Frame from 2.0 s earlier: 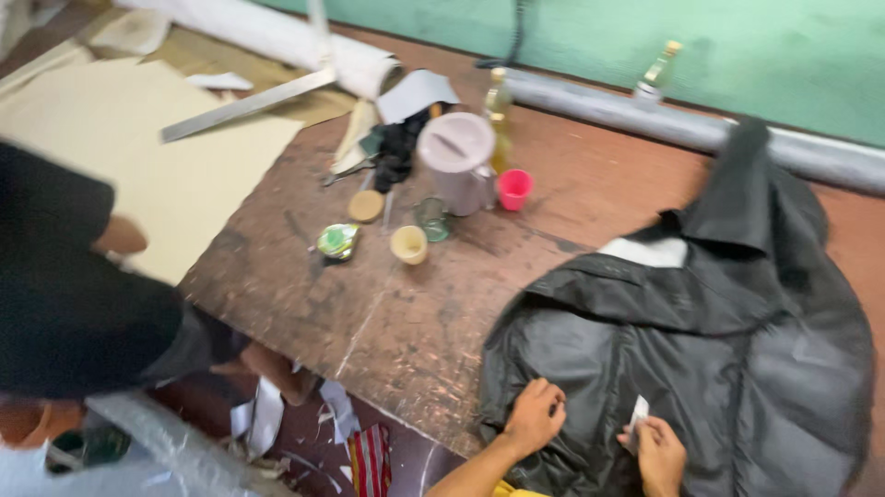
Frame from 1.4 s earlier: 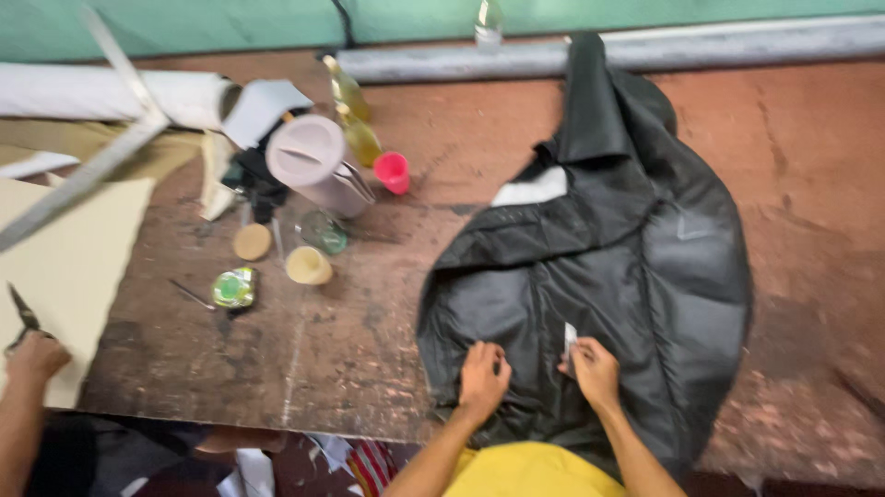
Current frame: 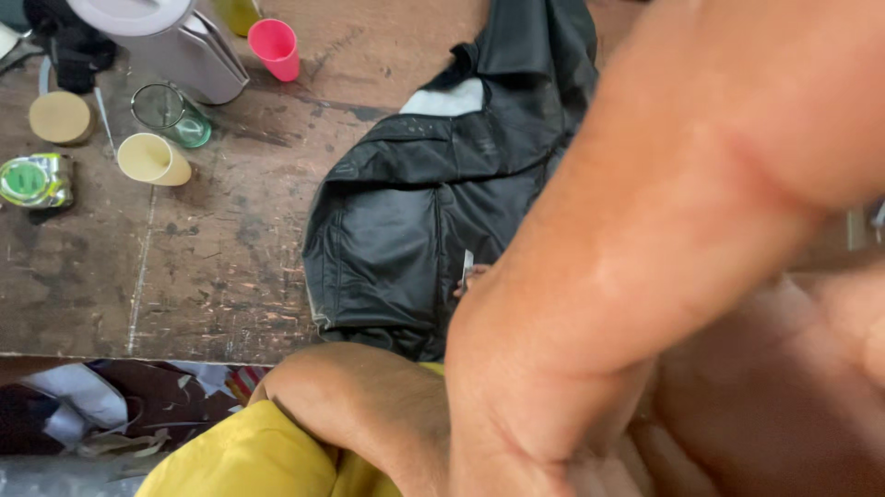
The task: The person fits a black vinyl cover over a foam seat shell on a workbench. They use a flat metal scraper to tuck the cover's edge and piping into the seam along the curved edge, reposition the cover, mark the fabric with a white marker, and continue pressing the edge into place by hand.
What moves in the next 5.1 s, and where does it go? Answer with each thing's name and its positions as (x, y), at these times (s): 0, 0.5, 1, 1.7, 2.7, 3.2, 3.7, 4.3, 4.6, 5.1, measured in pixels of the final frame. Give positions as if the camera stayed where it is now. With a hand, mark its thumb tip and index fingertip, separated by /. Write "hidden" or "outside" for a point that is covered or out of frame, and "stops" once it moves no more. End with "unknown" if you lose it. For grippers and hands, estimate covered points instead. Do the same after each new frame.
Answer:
black vinyl seat cover: (463, 200) (463, 200) (463, 200) (502, 204) (500, 199) (497, 200) (494, 200) (497, 212) stops
flat metal scraper blade: (467, 271) (484, 280) (505, 183) (497, 162) (493, 145) (490, 147) (487, 149) (479, 156) (474, 152) (472, 152)
left hand: (826, 367)/(862, 227) (523, 138)/(509, 90) (500, 117)/(489, 105) (495, 117)/(488, 110) (483, 113)/(476, 113) unknown
right hand: (501, 279)/(498, 276) (489, 275)/(486, 272) (507, 181)/(514, 159) (496, 150)/(500, 128) (496, 121)/(495, 109) unknown

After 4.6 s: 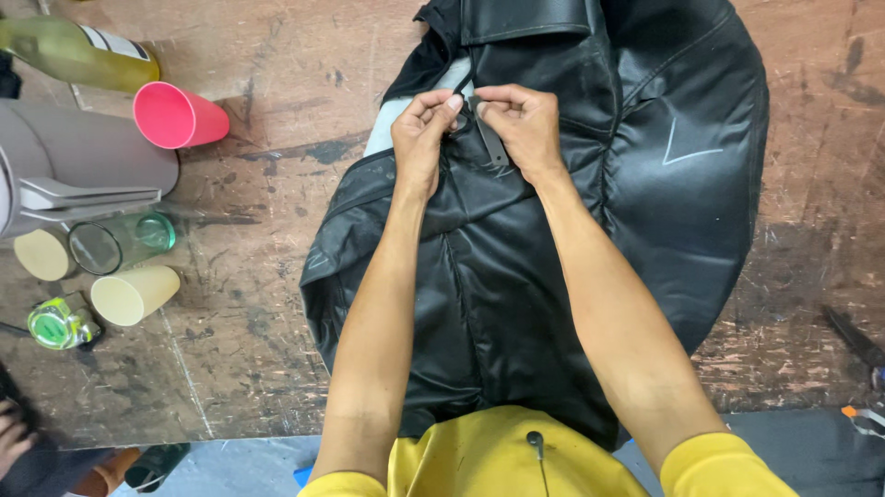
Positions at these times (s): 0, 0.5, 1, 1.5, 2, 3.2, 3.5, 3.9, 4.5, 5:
black vinyl seat cover: (539, 214) (536, 212) (535, 206) (543, 188) (561, 167) (567, 152) (564, 156) stops
flat metal scraper blade: (489, 134) (487, 137) (492, 134) (515, 107) (497, 118) (487, 143) (496, 137) (491, 153) (470, 158) (469, 155)
left hand: (461, 92)/(459, 85) (451, 89)/(450, 81) (438, 85)/(438, 79) (482, 113)/(473, 95) (472, 90)/(461, 84) (443, 74)/(445, 75) (462, 103)/(458, 94) (459, 111)/(455, 106) (454, 112)/(451, 109) (450, 109)/(447, 105)
right hand: (477, 105)/(473, 91) (472, 106)/(468, 91) (484, 105)/(482, 91) (518, 74)/(516, 59) (503, 87)/(502, 75) (486, 106)/(487, 92) (499, 103)/(501, 87) (498, 113)/(498, 102) (472, 119)/(472, 109) (466, 117)/(468, 103)

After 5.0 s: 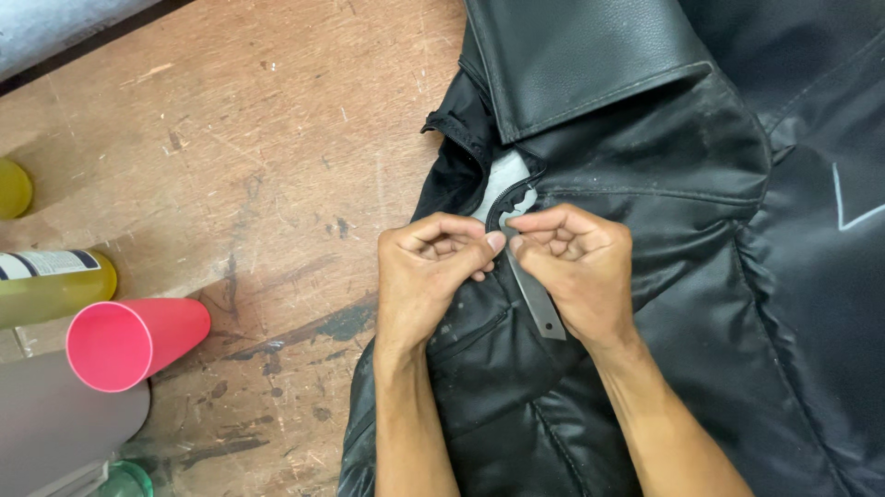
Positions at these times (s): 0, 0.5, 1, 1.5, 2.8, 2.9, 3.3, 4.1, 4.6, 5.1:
flat metal scraper blade: (535, 287) (530, 278) (557, 284) (532, 291) (536, 292) (532, 294) (525, 295) (534, 292) (524, 306) (528, 309)
left hand: (497, 238)/(489, 233) (486, 239)/(478, 231) (489, 232)/(481, 227) (487, 230)/(478, 227) (490, 249)/(486, 240) (489, 251)/(486, 241) (489, 255)/(485, 244) (465, 254)/(460, 237) stops
right hand: (517, 239)/(514, 221) (514, 237)/(512, 218) (542, 233)/(538, 216) (515, 246)/(515, 229) (521, 243)/(520, 231) (516, 246)/(516, 233) (508, 248)/(507, 233) (508, 250)/(505, 233) (497, 260)/(495, 245) (498, 263)/(496, 248)

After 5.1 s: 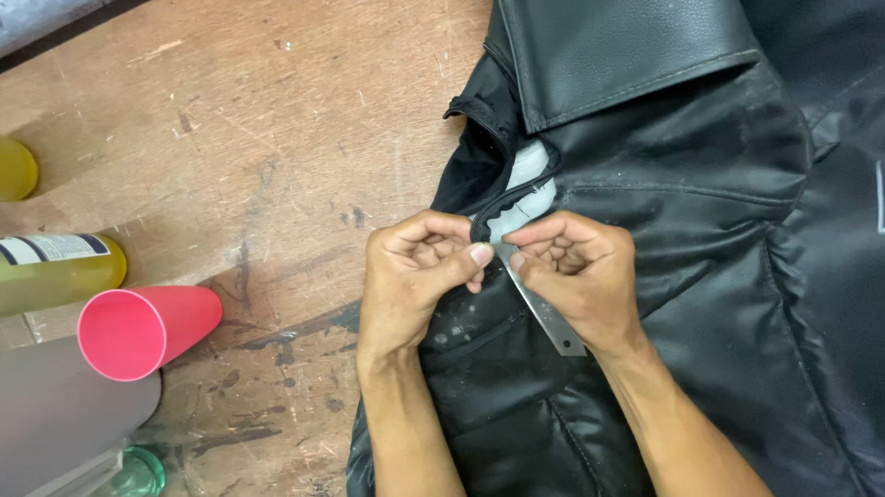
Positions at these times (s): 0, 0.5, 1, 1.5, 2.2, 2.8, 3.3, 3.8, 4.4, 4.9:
black vinyl seat cover: (671, 248) (674, 251) (684, 253) (700, 253) (685, 250) hidden hidden hidden hidden hidden
flat metal scraper blade: (543, 304) (540, 306) (555, 282) (549, 300) (531, 293) (525, 300) (516, 305) (509, 299) (508, 295) (498, 316)
left hand: (486, 252)/(479, 233) (479, 257)/(474, 240) (476, 253)/(466, 230) (484, 270)/(477, 248) (467, 265)/(464, 248) (462, 263)/(458, 247) (466, 263)/(460, 248) (459, 268)/(453, 254) (427, 266)/(417, 250) (434, 266)/(423, 250)
right hand: (513, 257)/(512, 240) (508, 259)/(506, 241) (540, 239)/(539, 220) (527, 255)/(525, 240) (515, 250)/(512, 234) (501, 251)/(499, 238) (490, 253)/(488, 241) (487, 253)/(483, 239) (483, 255)/(477, 239) (470, 273)/(465, 254)

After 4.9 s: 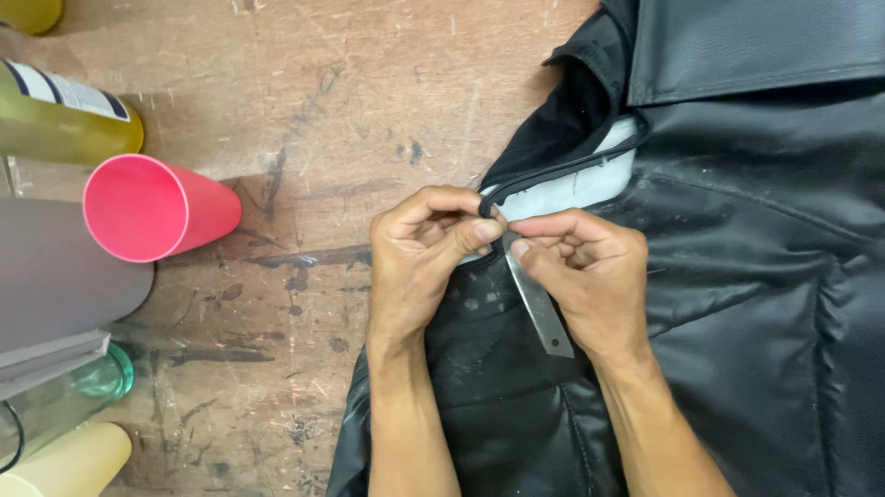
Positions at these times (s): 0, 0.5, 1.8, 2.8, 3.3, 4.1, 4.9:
black vinyl seat cover: hidden hidden (732, 292) (724, 288) (727, 284) (730, 285) (714, 273)
flat metal scraper blade: (536, 297) (545, 279) (588, 284) (573, 287) (573, 288) (573, 286) (573, 278)
left hand: (491, 227)/(483, 207) (474, 215)/(467, 196) (487, 242)/(471, 225) (477, 244)/(465, 224) (478, 244)/(466, 224) (479, 244)/(466, 227) (470, 229)/(455, 219)
right hand: (518, 246)/(518, 225) (534, 230)/(534, 208) (571, 234)/(562, 208) (556, 238)/(546, 211) stops

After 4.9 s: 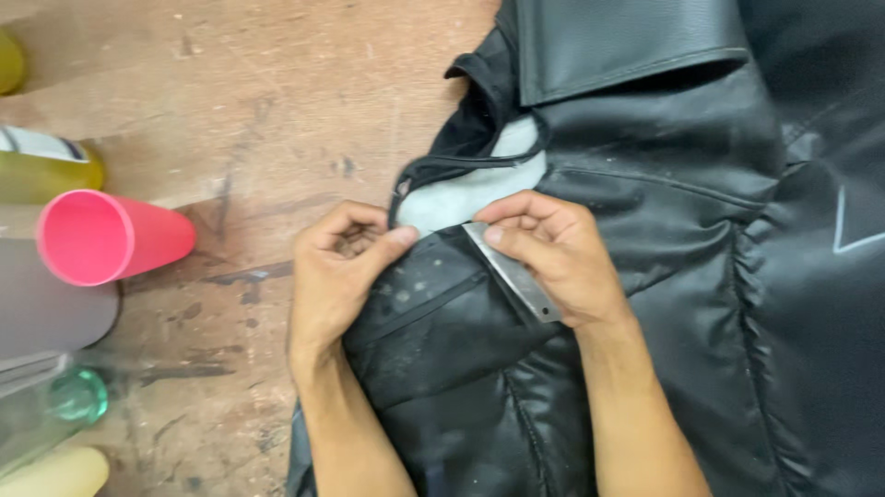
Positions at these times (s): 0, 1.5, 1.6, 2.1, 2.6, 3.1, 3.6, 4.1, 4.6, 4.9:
black vinyl seat cover: (636, 255) (604, 271) (605, 276) (602, 269) (602, 269) (583, 272) (571, 276) (552, 279) (565, 282) (560, 281)
flat metal scraper blade: (512, 273) (447, 294) (447, 296) (442, 296) (445, 304) (419, 310) (413, 312) (391, 302) (425, 310) (391, 324)
left hand: (410, 235)/(394, 228) (405, 251)/(403, 239) (405, 253)/(404, 241) (396, 255)/(395, 240) (372, 243)/(368, 228) (365, 243)/(362, 230) (327, 234)/(333, 218) (305, 232)/(318, 214) (353, 295)/(356, 280) (344, 287)/(346, 281)
right hand: (492, 233)/(482, 219) (430, 248)/(431, 241) (428, 248)/(429, 241) (424, 251)/(423, 237) (426, 256)/(426, 243) (404, 263)/(406, 253) (393, 266)/(393, 252) (382, 263)/(383, 250) (409, 258)/(406, 249) (377, 274)/(377, 263)

